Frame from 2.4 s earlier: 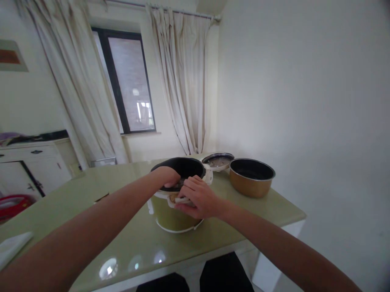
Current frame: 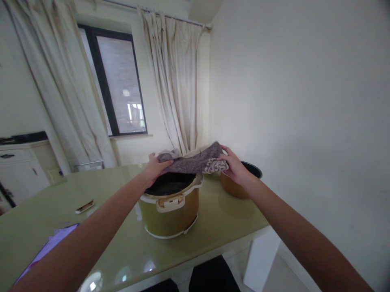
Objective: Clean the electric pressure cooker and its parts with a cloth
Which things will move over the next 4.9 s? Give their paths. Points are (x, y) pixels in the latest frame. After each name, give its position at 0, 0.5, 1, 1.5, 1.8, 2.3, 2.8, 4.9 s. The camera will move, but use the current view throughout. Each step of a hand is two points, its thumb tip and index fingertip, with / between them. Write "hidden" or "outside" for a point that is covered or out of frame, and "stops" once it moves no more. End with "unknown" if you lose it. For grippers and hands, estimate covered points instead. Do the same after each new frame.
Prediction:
gray-brown patterned cloth: (194, 161) (191, 179) (193, 195) (194, 193) (194, 191) (191, 194) (192, 192) (177, 175)
left hand: (176, 160)/(160, 151) (159, 180)/(154, 189) (149, 178)/(147, 193) (149, 179)/(147, 194) (149, 179)/(147, 194) (148, 179)/(146, 193) (149, 179)/(147, 194) (140, 205)/(139, 194)
right hand: (216, 159)/(216, 146) (193, 181)/(188, 170) (151, 189)/(164, 192) (179, 185)/(188, 189) (182, 190)/(182, 189) (159, 194)/(165, 195) (178, 193)/(178, 191) (176, 165)/(175, 165)

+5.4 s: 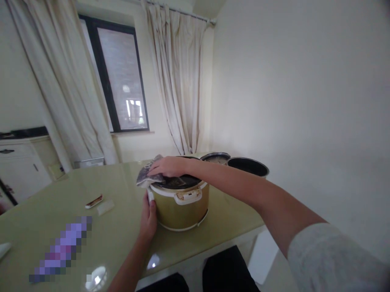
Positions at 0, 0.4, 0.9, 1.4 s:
gray-brown patterned cloth: (150, 173) (183, 179) (185, 178) (186, 177)
left hand: (152, 200)/(149, 188) (155, 176)/(159, 169) (173, 169)/(174, 173) (174, 175)/(177, 172)
right hand: (160, 172)/(149, 178) (192, 179)/(181, 183) (166, 184)/(162, 188) (186, 172)/(186, 175)

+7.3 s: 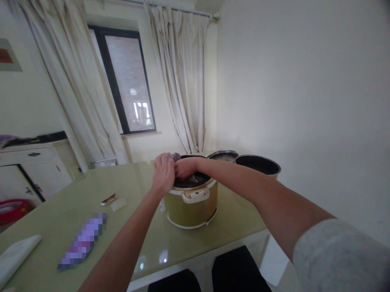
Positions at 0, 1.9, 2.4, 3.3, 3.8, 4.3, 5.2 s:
gray-brown patterned cloth: (180, 166) (182, 175) (185, 178) (196, 173) (208, 165) (209, 154) (217, 177)
left hand: (170, 161)/(173, 156) (167, 159)/(171, 156) (166, 159)/(172, 157) (170, 160)/(177, 166) (175, 164)/(179, 172) (202, 159)/(197, 154) (192, 171)/(189, 173)
right hand: (177, 177)/(179, 179) (166, 169)/(169, 166) (166, 168)/(167, 174) (202, 177)/(202, 174) (206, 159)/(206, 161) unknown

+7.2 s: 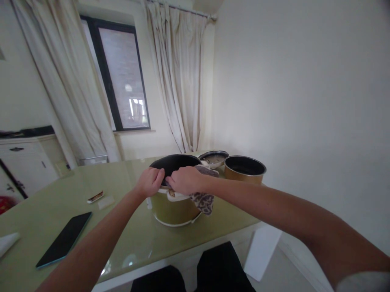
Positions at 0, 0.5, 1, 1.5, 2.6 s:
gray-brown patterned cloth: (202, 191) (203, 179) (201, 175) (202, 185) (190, 199)
right hand: (165, 180)/(174, 183) (192, 173)/(195, 178) (199, 187)/(196, 174) (207, 185)/(202, 182) (162, 176)/(172, 181)

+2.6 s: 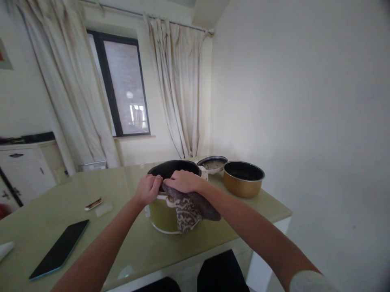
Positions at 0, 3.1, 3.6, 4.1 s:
gray-brown patterned cloth: (190, 204) (189, 171) (185, 171) (165, 166)
left hand: (160, 175)/(158, 189) (165, 183)/(163, 195) stops
right hand: (161, 182)/(171, 186) (191, 165)/(192, 162) (189, 163)/(188, 163) (163, 163)/(160, 165)

